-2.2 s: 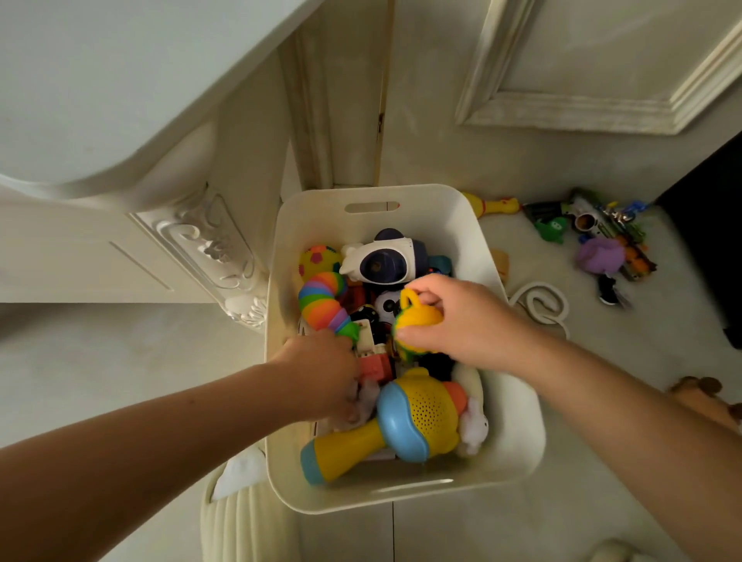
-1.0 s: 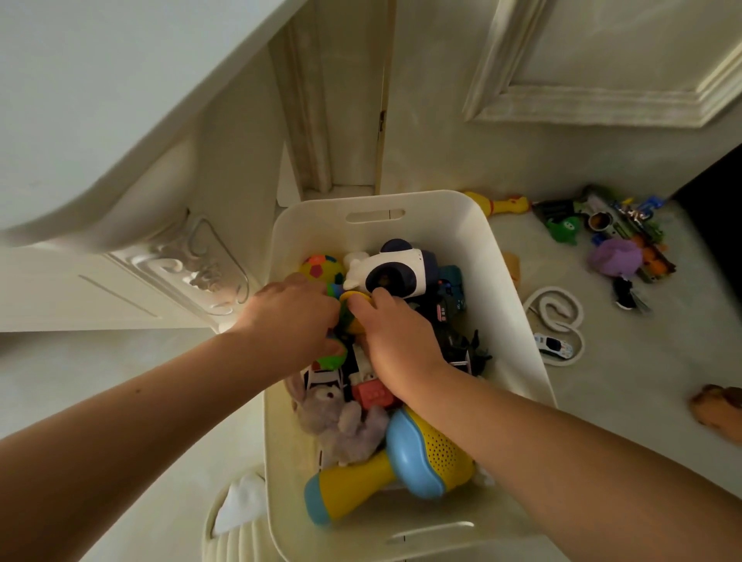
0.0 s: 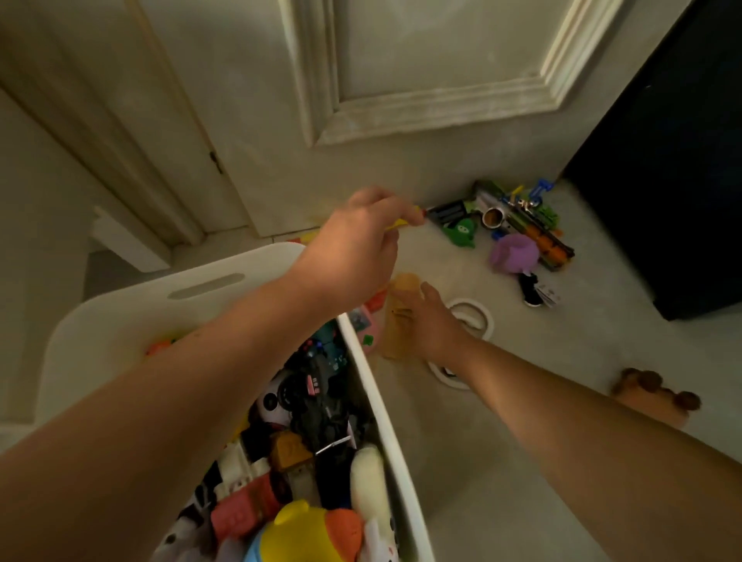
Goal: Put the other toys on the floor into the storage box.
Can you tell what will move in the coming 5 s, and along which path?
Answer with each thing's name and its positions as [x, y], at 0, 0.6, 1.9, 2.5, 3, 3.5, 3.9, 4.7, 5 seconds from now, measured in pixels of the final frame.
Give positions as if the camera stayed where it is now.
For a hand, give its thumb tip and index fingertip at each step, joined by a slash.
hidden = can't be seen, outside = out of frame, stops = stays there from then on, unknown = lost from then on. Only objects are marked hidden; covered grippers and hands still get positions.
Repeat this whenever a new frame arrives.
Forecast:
bamboo clapper: [400, 316] [421, 291] [439, 236] [439, 237] [441, 224] [404, 190] [173, 303] [171, 377] [231, 401]
green and orange toy gun: [518, 221] [518, 221] [520, 216] [528, 221] [513, 225] [524, 134] [160, 449] outside outside
purple plush toy with tag: [514, 253] [514, 253] [474, 246] [475, 245] [492, 255] [559, 243] [366, 504] [224, 492] [239, 496]
left hand: [383, 229]/[418, 218] [378, 268]/[424, 211] [447, 259]/[426, 249] [448, 262]/[425, 250] [456, 255]/[434, 247] [451, 234]/[441, 214] [201, 396]/[208, 313] [168, 457]/[151, 437] [217, 485]/[206, 421]
right hand: [401, 316]/[397, 290] [423, 274]/[423, 268] [469, 252]/[477, 226] [465, 255]/[483, 226] [480, 265]/[487, 245] [503, 162]/[550, 122] [277, 287]/[320, 344] [187, 414]/[230, 406] [273, 467]/[259, 425]

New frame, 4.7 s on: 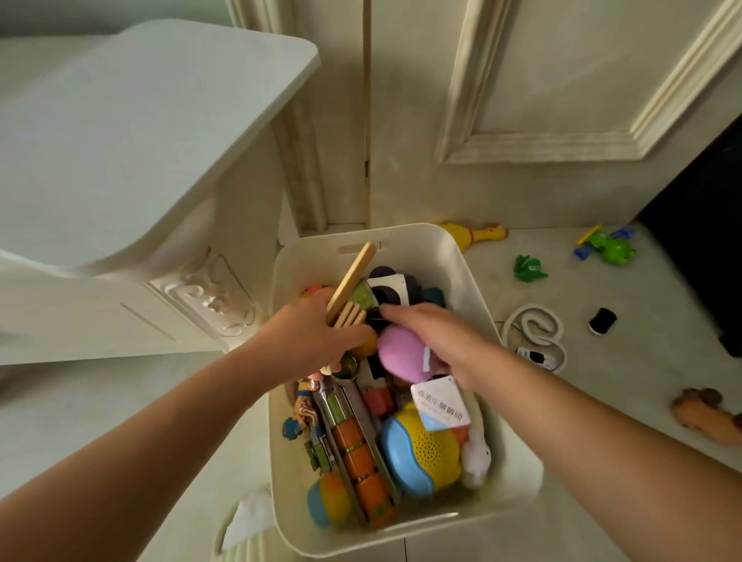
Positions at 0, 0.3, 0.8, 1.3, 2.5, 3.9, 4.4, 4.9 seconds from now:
bamboo clapper: [349, 295] [380, 323] [450, 372] [461, 346] hidden [429, 277] stops
purple plush toy with tag: [407, 352] [398, 372] [402, 361] stops
brown capybara plush: [707, 415] [707, 415] [707, 415] [707, 415] [707, 415] [548, 299] [532, 274] [540, 273]
left hand: [373, 327]/[353, 318] [395, 353]/[379, 321] [467, 389]/[452, 361] [442, 432]/[449, 408] [485, 275]/[497, 268] [575, 293]/[554, 282] [555, 268]/[529, 260] [558, 267]/[534, 257]
right hand: [379, 308]/[387, 320] [408, 370]/[397, 344] [457, 339]/[443, 301] [475, 317]/[458, 287] [542, 277]/[526, 253] [600, 288]/[595, 296] [612, 270]/[613, 256] [595, 272]/[612, 253]

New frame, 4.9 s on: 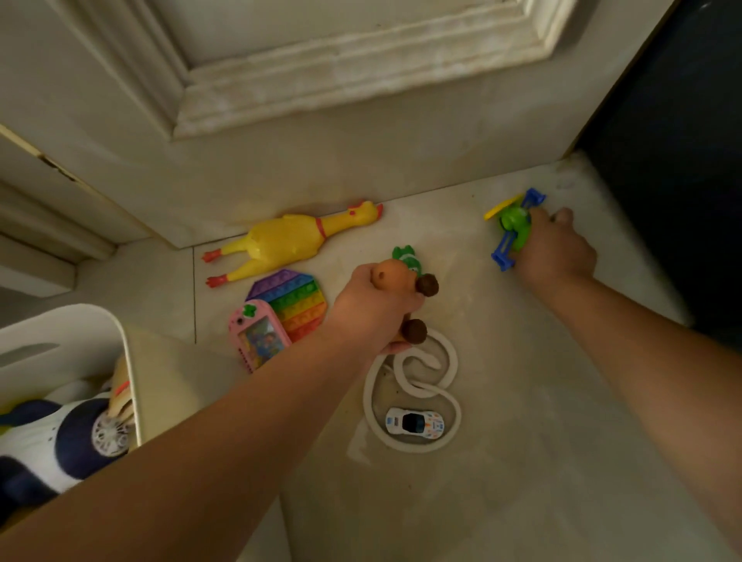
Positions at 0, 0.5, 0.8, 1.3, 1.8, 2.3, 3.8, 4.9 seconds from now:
brown capybara plush: [399, 297] [390, 341] [161, 487] outside outside outside stops
green weightlifting frog toy: [516, 224] [486, 299] [259, 472] outside [38, 540] outside outside outside
left hand: [420, 287]/[393, 266] [420, 338]/[393, 294] [203, 526]/[217, 399] outside outside outside outside outside
right hand: [511, 253]/[535, 217] [453, 343]/[489, 265] outside/[184, 421] outside outside outside outside outside

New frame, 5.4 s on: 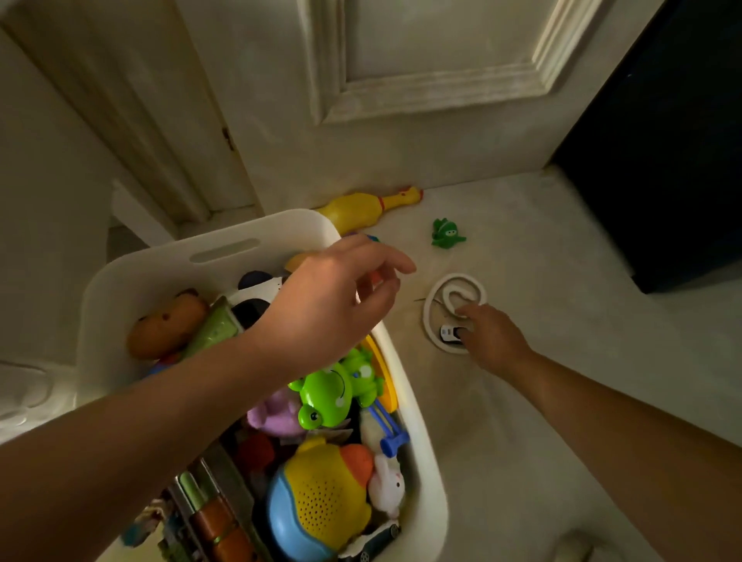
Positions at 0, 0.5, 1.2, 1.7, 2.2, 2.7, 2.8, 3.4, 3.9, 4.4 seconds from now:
white toy police car: [453, 334] [451, 330] [451, 289] [451, 252] [440, 250] [430, 250] [431, 253] [437, 231] [359, 337] [212, 452]
coiled white and grey cord: [454, 309] [454, 309] [455, 305] [441, 265] [413, 265] [414, 266] [415, 267] [418, 249] [331, 367] [197, 483]
small green toy plane: [446, 234] [446, 234] [446, 234] [446, 234] [446, 234] [446, 234] [446, 234] [457, 222] [400, 349] [273, 382]
left hand: [392, 278]/[411, 269] [374, 261]/[394, 249] [417, 218]/[436, 200] [469, 292]/[449, 201] [448, 231]/[432, 208] [438, 235]/[423, 221] [438, 238]/[424, 221] [439, 207]/[421, 201] [363, 321]/[362, 321] [198, 440]/[216, 417]
right hand: [462, 327]/[458, 312] [448, 334]/[454, 321] [422, 315]/[441, 272] [445, 257]/[431, 251] [445, 191]/[409, 208] [432, 253]/[436, 210] [431, 265]/[434, 219] [444, 217]/[450, 215] [376, 328]/[352, 314] [277, 411]/[258, 347]

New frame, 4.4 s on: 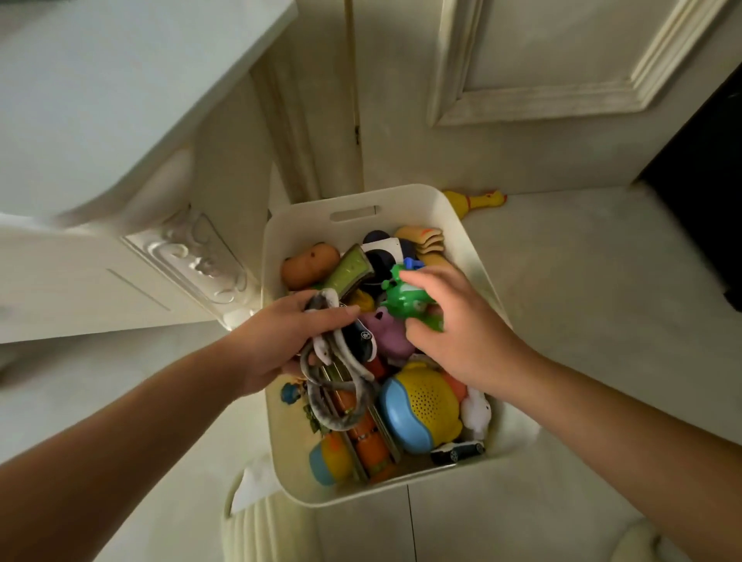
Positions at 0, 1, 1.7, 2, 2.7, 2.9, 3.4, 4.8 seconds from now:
white toy police car: [358, 338] [459, 326] [462, 423] stops
coiled white and grey cord: [336, 369] [363, 372] [388, 381] [383, 381] stops
small green toy plane: [406, 297] [377, 293] stops
left hand: [364, 315]/[362, 316] [392, 324]/[375, 337] [418, 343]/[423, 319] [396, 385]/[401, 335] [425, 261]/[438, 260] [431, 245]/[443, 241] [410, 203]/[422, 197] [415, 164]/[418, 176]
right hand: [408, 316]/[397, 269] [450, 328]/[438, 313] [470, 388]/[462, 382] [394, 389]/[398, 327] [495, 255]/[486, 247] [489, 265]/[484, 250] [440, 264]/[450, 268] [465, 206]/[476, 192]

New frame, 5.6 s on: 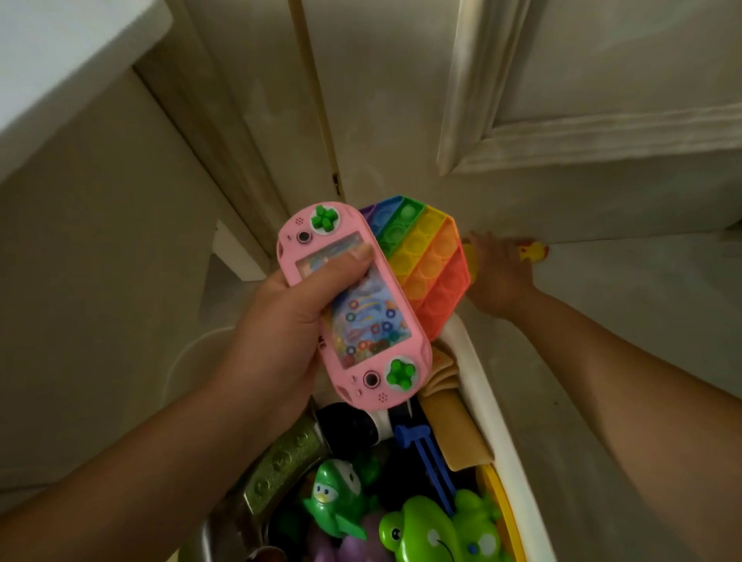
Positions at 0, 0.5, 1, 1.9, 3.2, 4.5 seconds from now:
pink handheld water game: [354, 306] [364, 333] [364, 340] outside outside outside
rainbow pop-it toy: [412, 264] [426, 294] [424, 304] [316, 555] [286, 387] [234, 471]
yellow rubber chicken: [473, 257] [472, 255] [478, 292] outside [473, 551] [473, 551]
left hand: [370, 263]/[381, 251] [384, 298]/[395, 292] [392, 317]/[397, 300] outside outside/[174, 531] outside
right hand: [466, 282]/[473, 232] [462, 292]/[477, 244] [461, 312]/[490, 288] outside/[475, 505] [289, 395]/[331, 331] [515, 491]/[474, 421]

